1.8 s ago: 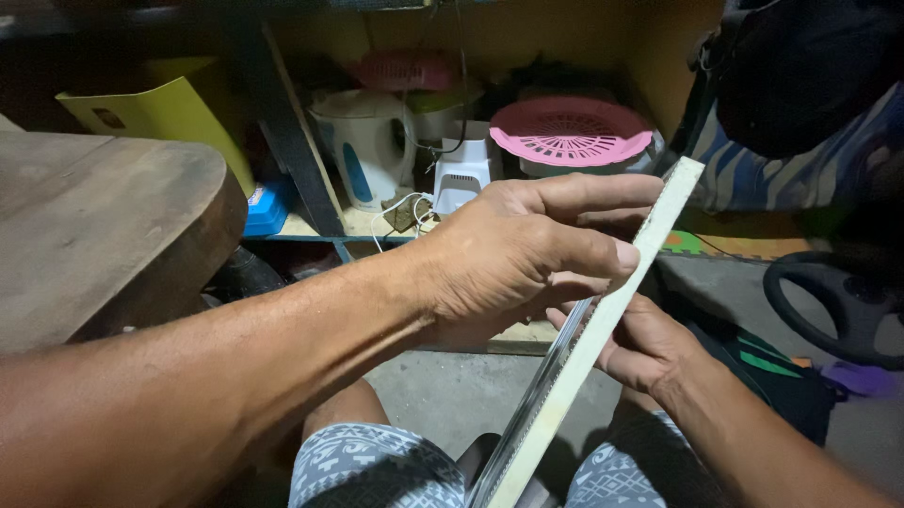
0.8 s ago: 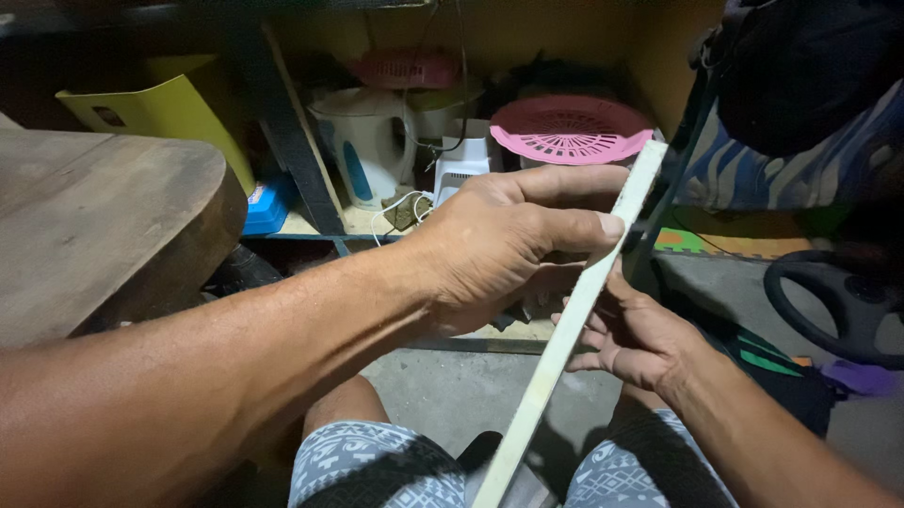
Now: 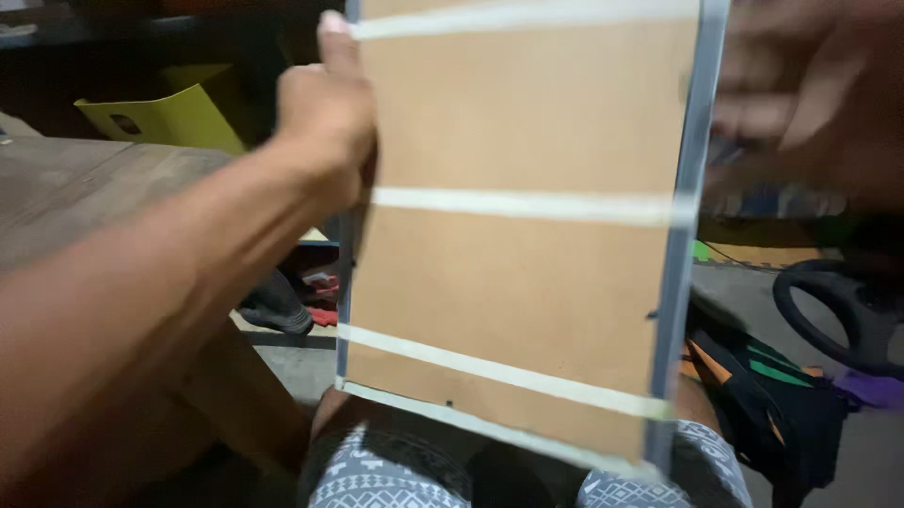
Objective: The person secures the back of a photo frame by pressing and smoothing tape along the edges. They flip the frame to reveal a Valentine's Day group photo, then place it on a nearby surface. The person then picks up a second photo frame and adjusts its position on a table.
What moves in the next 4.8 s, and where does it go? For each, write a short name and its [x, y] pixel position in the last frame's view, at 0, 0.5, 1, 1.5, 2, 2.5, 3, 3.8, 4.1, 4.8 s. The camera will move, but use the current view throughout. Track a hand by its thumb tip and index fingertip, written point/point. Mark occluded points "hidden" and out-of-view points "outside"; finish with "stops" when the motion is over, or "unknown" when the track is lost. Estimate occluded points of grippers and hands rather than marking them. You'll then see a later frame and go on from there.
silver picture frame with Valentine's photo: [516, 212] [522, 148] [575, 197] [552, 214] [526, 231] [514, 215] [485, 163] [457, 69] [429, 5] outside
left hand: [338, 8]/[389, 78] [322, 77]/[361, 109] [373, 116]/[400, 159] [459, 98]/[484, 140] [484, 63]/[514, 139] [446, 87]/[478, 141] [419, 89]/[436, 120] outside/[397, 48] outside/[360, 2] outside
right hand: [726, 77]/[722, 94] [582, 196]/[552, 217] [521, 266]/[470, 287] [552, 270]/[495, 303] [526, 279]/[522, 307] [566, 234]/[536, 255] [580, 175]/[555, 196] [562, 71]/[538, 106] [510, 16]/[514, 57] outside

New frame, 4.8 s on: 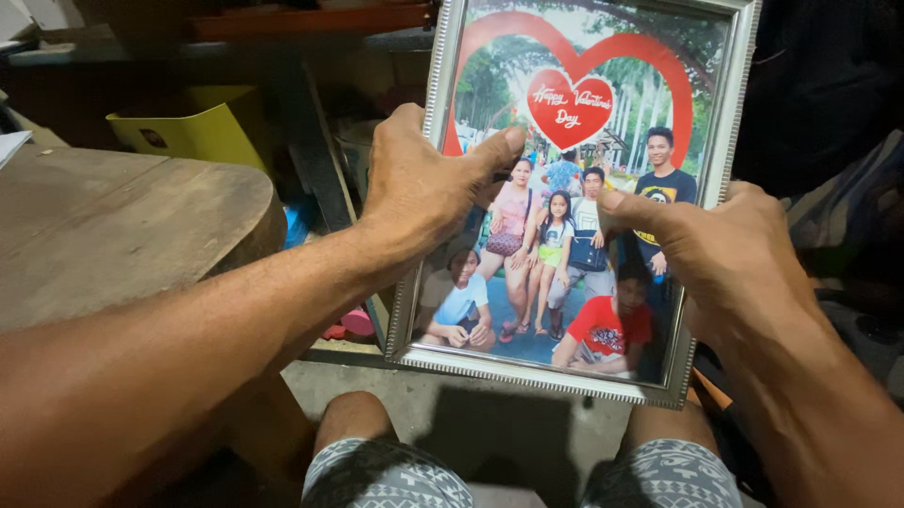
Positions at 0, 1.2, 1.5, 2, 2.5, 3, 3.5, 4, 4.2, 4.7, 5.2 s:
silver picture frame with Valentine's photo: [565, 190] [565, 214] [567, 216] [564, 213] [563, 183] [581, 190] [576, 198] [576, 197] [573, 196] [564, 209] [553, 205]
left hand: [517, 138]/[467, 142] [520, 161]/[478, 151] [523, 163]/[479, 150] [506, 137]/[467, 155] [522, 173]/[448, 136] [525, 181]/[464, 138] [502, 210]/[495, 199] [505, 198]/[498, 192] [509, 187]/[500, 188] [498, 198]/[491, 191] [500, 183]/[479, 187]
right hand: [605, 197]/[625, 191] [609, 224]/[629, 232] [607, 229]/[631, 236] [605, 223]/[630, 242] [595, 202]/[616, 218] [606, 197]/[628, 218] [611, 215]/[648, 226] [603, 210]/[632, 221] [604, 212]/[632, 225] [604, 216]/[623, 246] [541, 281]/[751, 161]

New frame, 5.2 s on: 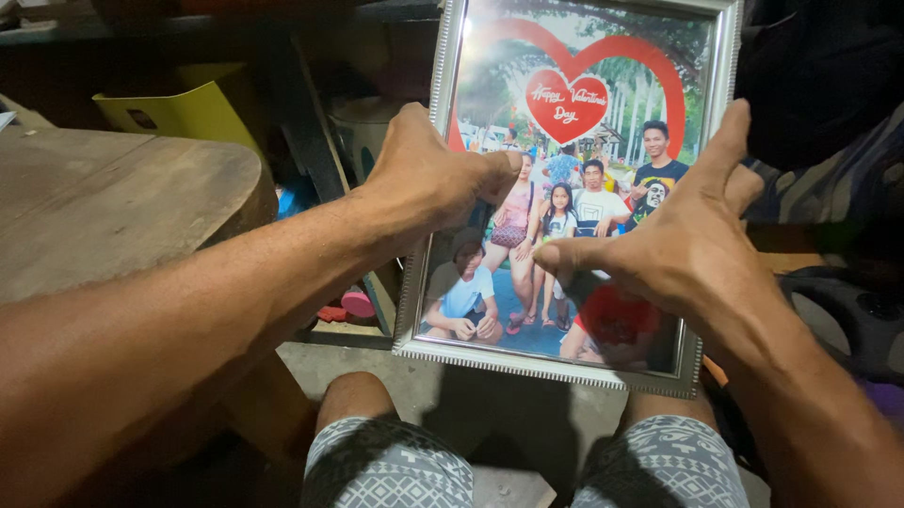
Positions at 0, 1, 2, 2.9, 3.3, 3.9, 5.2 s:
silver picture frame with Valentine's photo: [565, 179] [559, 193] [578, 193] [573, 180] [571, 177] [566, 168] [562, 157]
left hand: [511, 161]/[486, 167] [516, 170]/[472, 157] [534, 161]/[513, 171] [448, 88]/[466, 154] [445, 83]/[465, 144] [437, 75]/[460, 136] [420, 67]/[454, 125]
right hand: [557, 257]/[764, 116] [547, 278]/[712, 160] [583, 254]/[730, 156] [731, 220]/[733, 159] [735, 162]/[724, 173] [775, 129]/[746, 145] [824, 110]/[733, 117]

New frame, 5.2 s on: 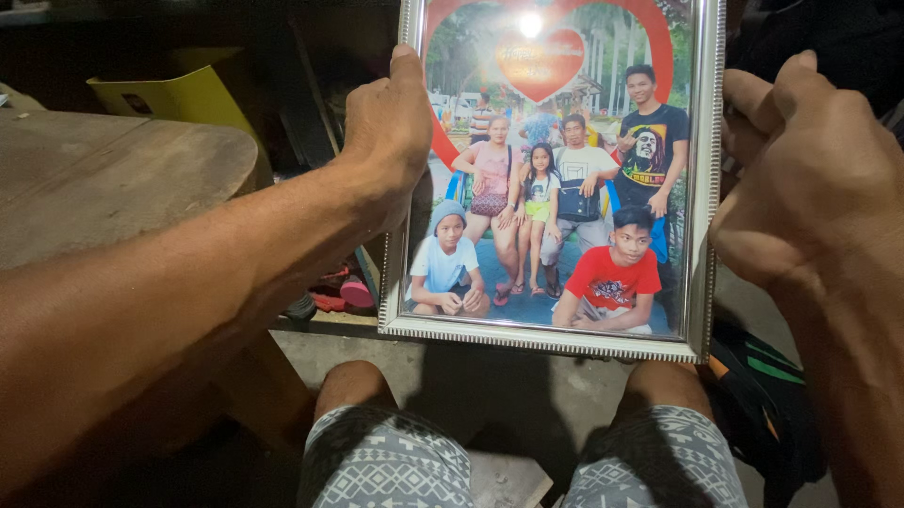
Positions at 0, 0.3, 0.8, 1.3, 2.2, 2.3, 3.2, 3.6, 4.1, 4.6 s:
silver picture frame with Valentine's photo: [551, 138] [553, 139] [558, 140] [559, 139] [550, 167] [547, 170] [546, 167] [545, 170] [551, 153] [547, 169]
left hand: [401, 52]/[440, 112] [400, 47]/[444, 116] [392, 41]/[444, 107] [396, 47]/[442, 112] [404, 67]/[445, 142] [401, 71]/[447, 139] [397, 79]/[445, 127] [401, 67]/[441, 129] [399, 56]/[431, 118] [405, 80]/[429, 140]
right hand: [818, 74]/[726, 88] [810, 84]/[719, 92] [813, 82]/[717, 88] [772, 75]/[707, 82] [630, 160]/[673, 149] [632, 161]/[677, 153] [645, 124]/[668, 148] [662, 110]/[652, 148] [673, 123]/[671, 136] [662, 133]/[652, 147]

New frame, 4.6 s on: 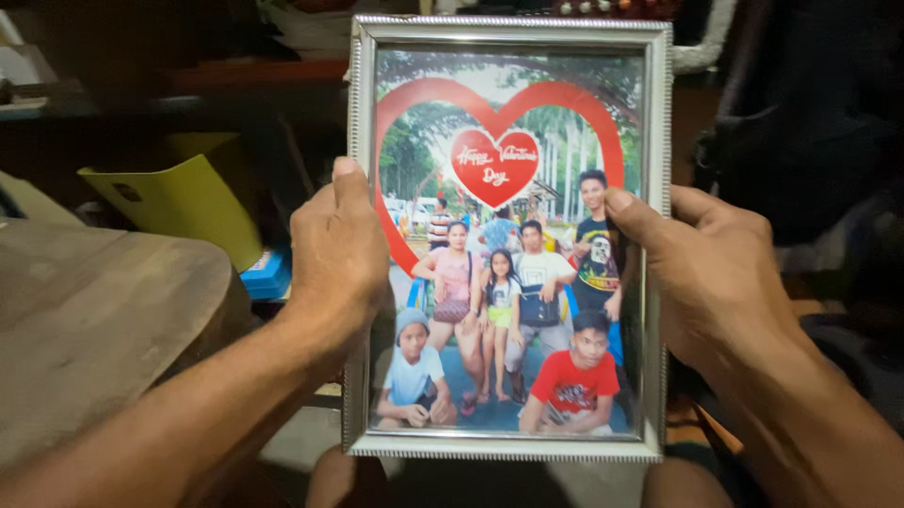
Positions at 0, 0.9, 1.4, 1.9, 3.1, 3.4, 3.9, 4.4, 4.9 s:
silver picture frame with Valentine's photo: [506, 236] [537, 306] [554, 255] [478, 138] outside outside outside outside outside
left hand: [345, 162]/[381, 215] [387, 245]/[404, 287] [507, 182]/[307, 164] [405, 36]/[109, 32] outside outside outside outside unknown
right hand: [618, 192]/[611, 200] [639, 246]/[627, 239] [686, 179]/[664, 176] [626, 14]/[590, 35] outside outside outside outside outside

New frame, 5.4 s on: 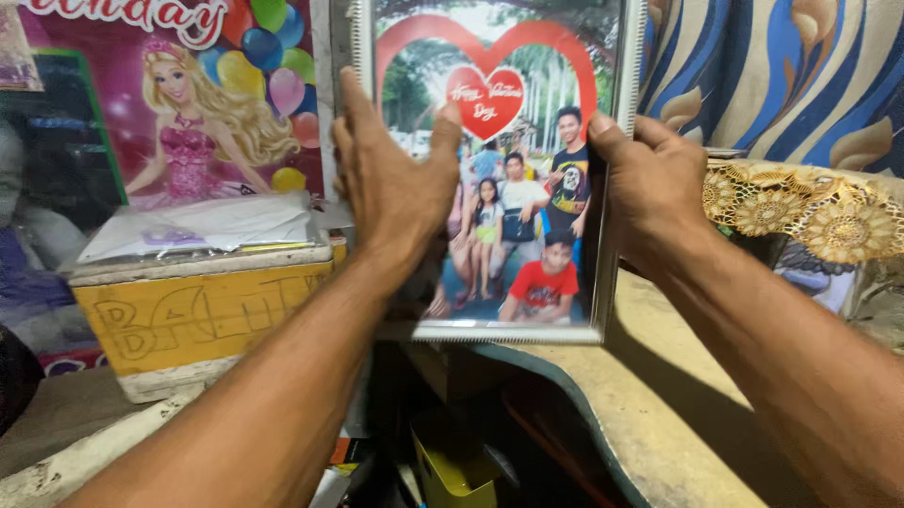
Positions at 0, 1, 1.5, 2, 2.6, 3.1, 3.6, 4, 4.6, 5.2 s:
silver picture frame with Valentine's photo: [492, 162] [500, 164] [512, 159] [509, 153] [519, 154] [512, 157] [510, 158] [513, 159] [489, 197] [489, 197]
left hand: [452, 123]/[333, 77] [390, 196]/[382, 178] [422, 192]/[408, 174] [445, 192]/[412, 156] [473, 204]/[408, 154] [491, 243]/[417, 162] [485, 240]/[420, 176] [482, 238]/[425, 181] [438, 233]/[388, 192] [411, 321]/[412, 317]
right hand: [599, 117]/[588, 119] [568, 295]/[578, 296] [572, 263]/[580, 255] [567, 240]/[574, 231] [569, 231]/[583, 223] [572, 224]/[592, 212] [578, 233]/[592, 215] [582, 230]/[578, 216] [511, 236]/[521, 227] [416, 305]/[420, 292]

